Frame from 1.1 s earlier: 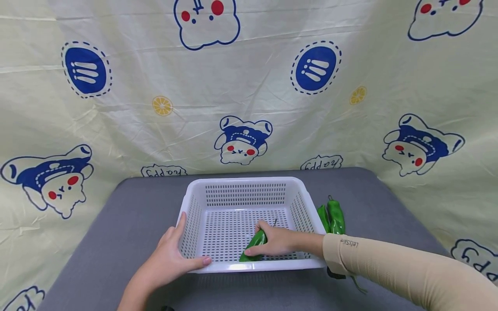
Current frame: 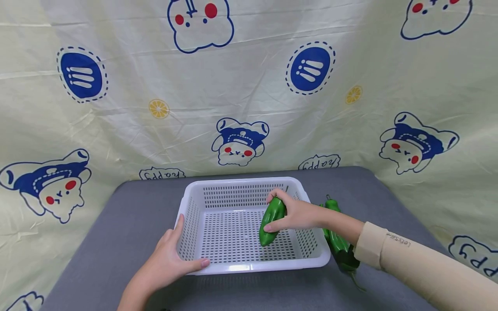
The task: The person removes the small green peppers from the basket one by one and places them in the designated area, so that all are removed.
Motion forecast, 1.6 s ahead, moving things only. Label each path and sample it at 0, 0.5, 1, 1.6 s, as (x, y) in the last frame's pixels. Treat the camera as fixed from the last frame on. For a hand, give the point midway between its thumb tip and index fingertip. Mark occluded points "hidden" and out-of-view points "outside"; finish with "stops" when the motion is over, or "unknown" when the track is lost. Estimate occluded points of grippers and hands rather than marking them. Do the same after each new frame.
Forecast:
small green pepper: (272, 221) (301, 215) (336, 217) (346, 227)
right hand: (277, 215) (304, 208) (339, 211) (345, 222)

